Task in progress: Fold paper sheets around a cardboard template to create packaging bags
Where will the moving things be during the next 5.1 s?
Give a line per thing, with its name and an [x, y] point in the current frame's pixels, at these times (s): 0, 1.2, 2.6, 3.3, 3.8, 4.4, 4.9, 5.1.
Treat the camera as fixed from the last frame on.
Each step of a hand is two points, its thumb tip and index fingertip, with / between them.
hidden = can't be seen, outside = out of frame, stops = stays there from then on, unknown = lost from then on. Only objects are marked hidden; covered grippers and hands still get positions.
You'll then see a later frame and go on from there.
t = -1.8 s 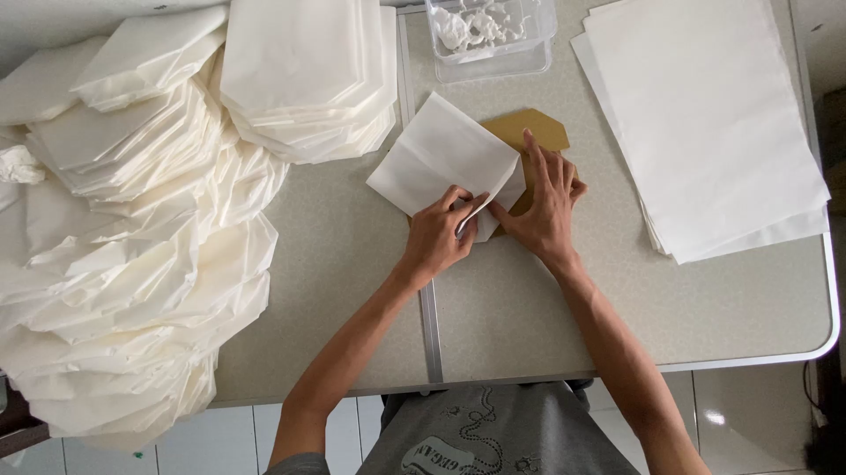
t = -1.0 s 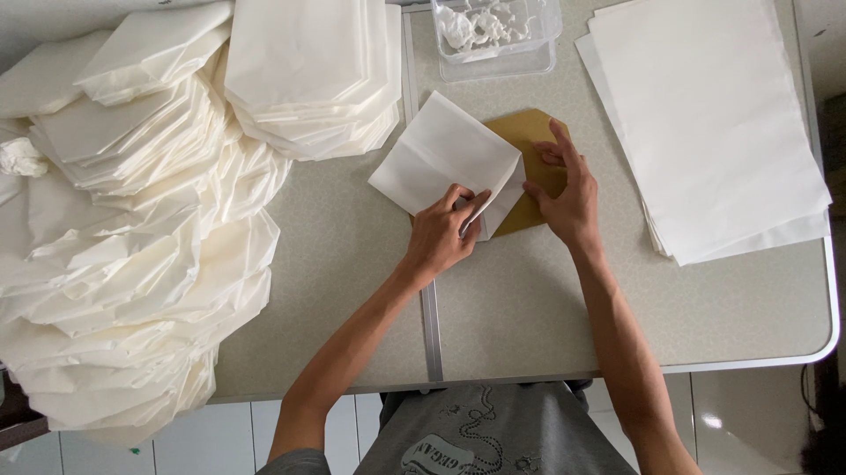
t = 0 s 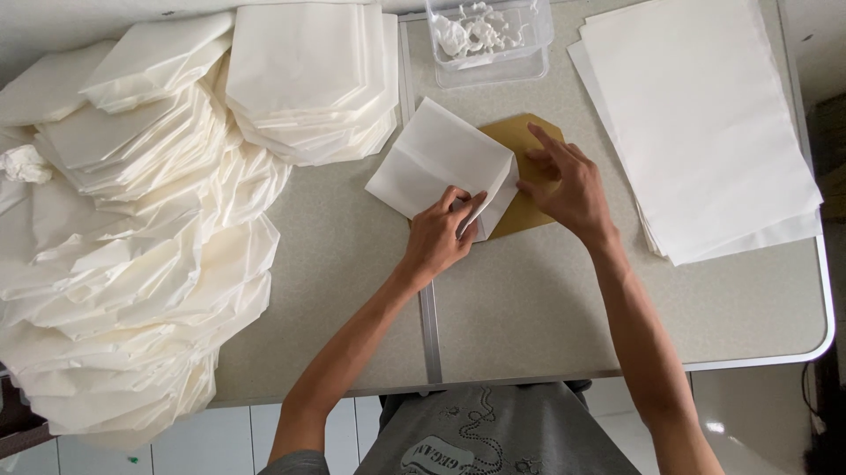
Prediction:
right hand: [517, 188]/[529, 127] [496, 197]/[521, 126] [468, 233]/[505, 139] [467, 236]/[503, 139] [478, 228]/[528, 134] [493, 228]/[518, 137] [490, 230]/[520, 138] [472, 233]/[509, 140]

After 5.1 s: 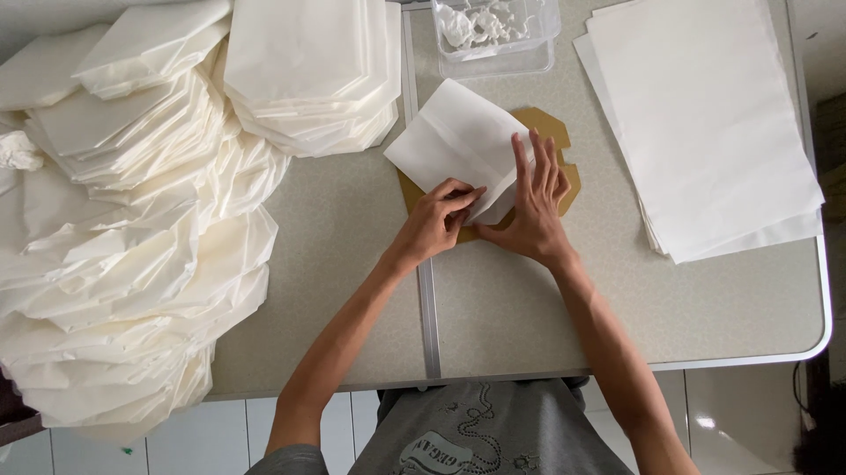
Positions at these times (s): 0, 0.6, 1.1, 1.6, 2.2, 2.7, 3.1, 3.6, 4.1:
white folded paper bag: [463, 149] [462, 148] [469, 148] [526, 173] [529, 182] [527, 183] [526, 186] [523, 182] [517, 172]
left hand: [467, 210]/[486, 190] [468, 213]/[485, 190] [485, 225]/[486, 193] [465, 213]/[468, 206] [473, 225]/[460, 211] [470, 227]/[464, 220] [475, 231]/[463, 219] [470, 211]/[463, 203] [446, 190]/[440, 161]
right hand: [474, 229]/[514, 135] [487, 229]/[521, 133] [521, 204]/[512, 160] [497, 245]/[481, 211] [467, 214]/[472, 123] [472, 158]/[490, 86] [476, 118]/[507, 61] [480, 119]/[499, 67] [464, 195]/[465, 141]

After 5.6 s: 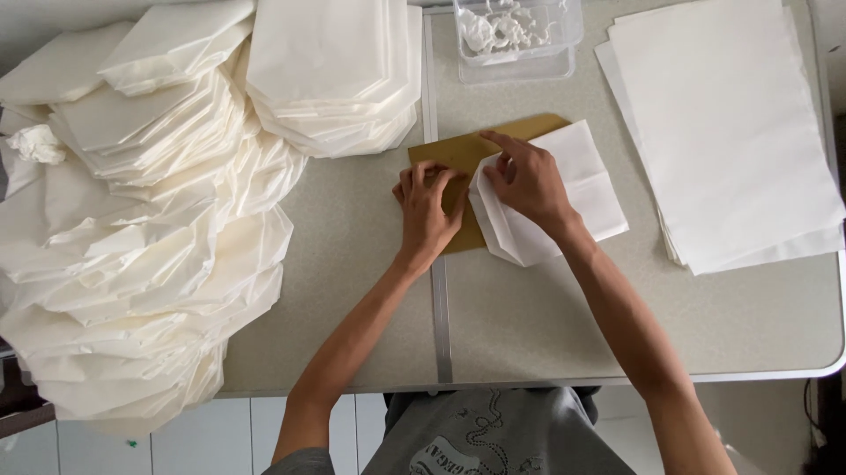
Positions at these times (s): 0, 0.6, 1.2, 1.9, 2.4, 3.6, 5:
left hand: [465, 191]/[462, 179] [468, 199]/[463, 171] [469, 198]/[466, 169] [472, 203]/[466, 156] [468, 212]/[477, 177] [482, 217]/[477, 172] [483, 219]/[472, 154]
right hand: [488, 173]/[483, 134] [483, 172]/[483, 128] [473, 176]/[479, 123] [470, 179]/[480, 118] [473, 211]/[478, 129] [468, 190]/[478, 125] [465, 196]/[474, 129]

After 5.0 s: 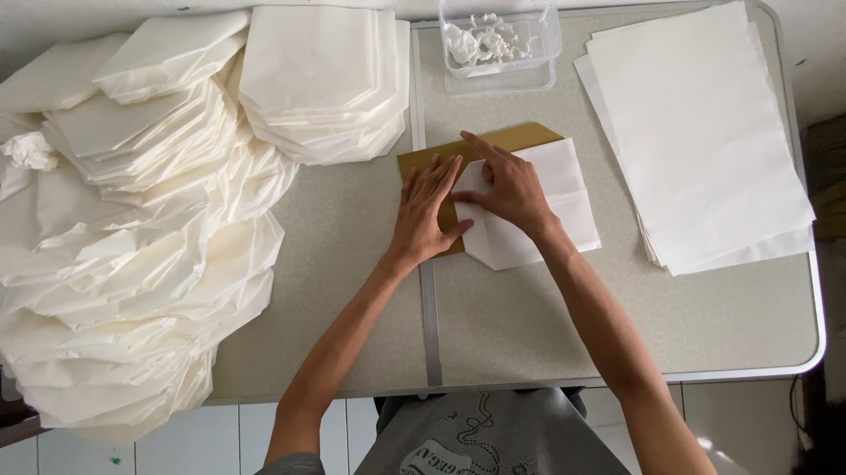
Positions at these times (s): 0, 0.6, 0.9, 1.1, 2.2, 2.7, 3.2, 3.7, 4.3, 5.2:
white folded paper bag: [529, 203] [528, 202] [529, 203] [529, 203] [528, 203] [528, 203] [528, 203] [528, 203] [529, 202] [519, 184]
left hand: [473, 222]/[461, 159] [473, 221]/[460, 157] [473, 222]/[460, 158] [473, 222]/[460, 158] [473, 222]/[462, 158] [474, 221]/[463, 159] [473, 222]/[463, 159] [473, 220]/[465, 161] [457, 204]/[471, 190] [438, 208]/[461, 182]
right hand: [455, 200]/[463, 135] [460, 210]/[463, 137] [458, 217]/[463, 138] [458, 216]/[461, 142] [466, 208]/[469, 134] [462, 185]/[468, 130] [477, 183]/[467, 133] [470, 202]/[464, 133] [467, 275]/[461, 167] [460, 212]/[464, 133]

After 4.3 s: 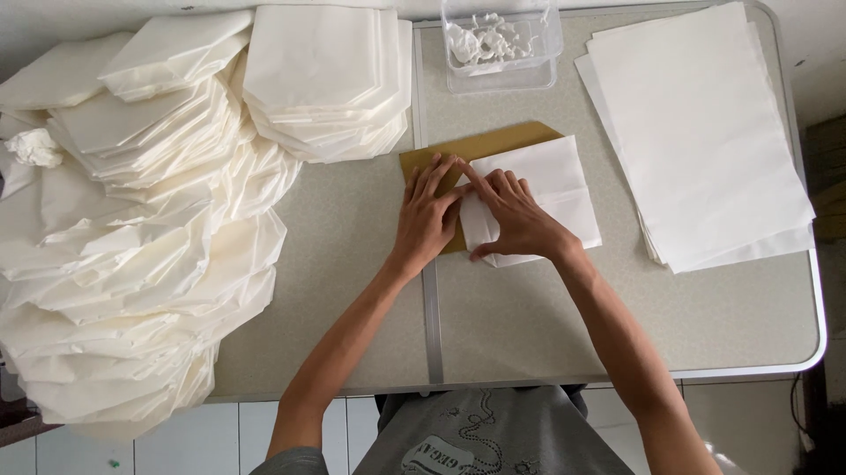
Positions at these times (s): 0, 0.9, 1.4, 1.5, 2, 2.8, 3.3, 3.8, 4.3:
white folded paper bag: [530, 199] [521, 182] stops
left hand: [458, 202]/[473, 188] [440, 206]/[463, 180] [454, 203]/[463, 178] [446, 202]/[464, 178] [435, 207]/[463, 179] stops
right hand: [469, 272]/[462, 165] [461, 210]/[466, 131] [469, 251]/[465, 146] [467, 247]/[465, 145] [451, 190]/[460, 136] [453, 217]/[456, 140] [463, 193]/[458, 139] [453, 204]/[458, 140] [456, 209]/[458, 142]

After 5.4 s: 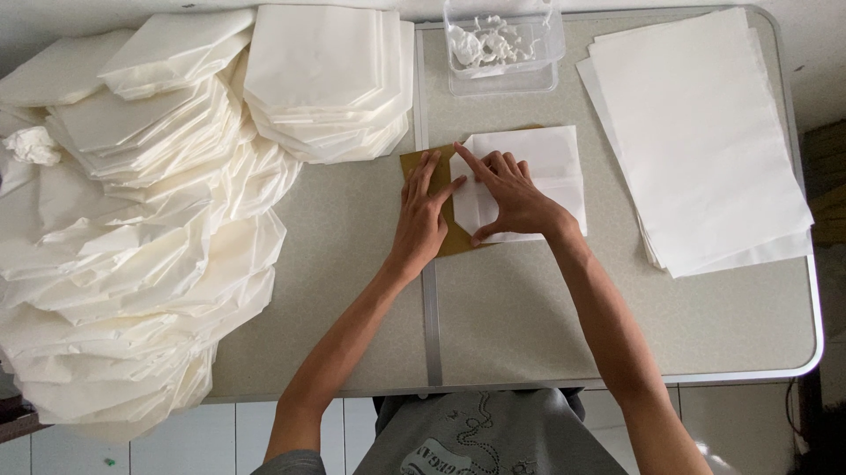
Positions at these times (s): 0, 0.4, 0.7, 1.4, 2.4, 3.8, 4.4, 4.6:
left hand: [435, 214]/[464, 182] [432, 213]/[464, 182] [432, 213]/[464, 183] [445, 203]/[464, 178] [462, 207]/[455, 168] [462, 207]/[444, 159] stops
right hand: [471, 255]/[459, 147] [462, 207]/[459, 145] [473, 256]/[461, 153] [462, 187]/[463, 131] [452, 191]/[464, 120] [453, 161]/[475, 107] [471, 139]/[471, 106] [472, 140]/[463, 110]

